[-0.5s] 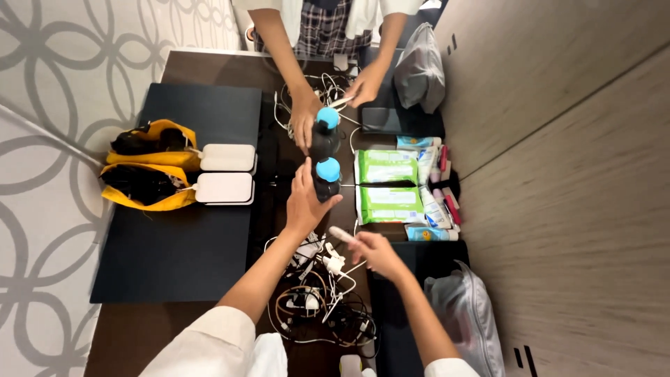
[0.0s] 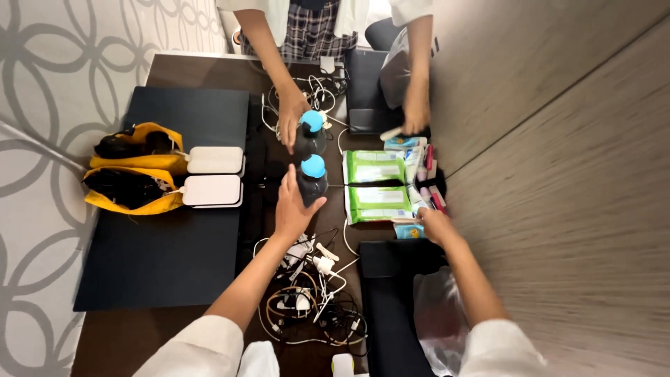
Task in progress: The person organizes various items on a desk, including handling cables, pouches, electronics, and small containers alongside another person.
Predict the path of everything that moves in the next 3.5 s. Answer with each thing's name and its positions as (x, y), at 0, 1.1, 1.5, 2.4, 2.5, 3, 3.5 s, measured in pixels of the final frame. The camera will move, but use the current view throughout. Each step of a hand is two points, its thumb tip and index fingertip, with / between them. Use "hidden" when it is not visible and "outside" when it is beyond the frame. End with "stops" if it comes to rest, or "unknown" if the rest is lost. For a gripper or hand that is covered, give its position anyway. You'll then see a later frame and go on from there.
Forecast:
light blue tube with yellow cartoon: (409, 230) (359, 220) (364, 231) (339, 233) (339, 232) (337, 238) (342, 239)
slim whitish stick: (418, 213) (395, 223) (373, 276) (344, 275) (344, 275) (338, 281) (343, 282)
left hand: (326, 200)/(288, 165) (369, 232)/(374, 236) (380, 259)/(381, 250) (356, 255)/(352, 251) (356, 255)/(351, 251) (352, 261)/(349, 256) (357, 263)/(353, 258)
right hand: (416, 222)/(416, 220) (411, 232)/(407, 228) (392, 217)/(390, 217) (410, 208)/(439, 196) (409, 210)/(438, 195) (414, 206)/(424, 202) (417, 208)/(430, 198)

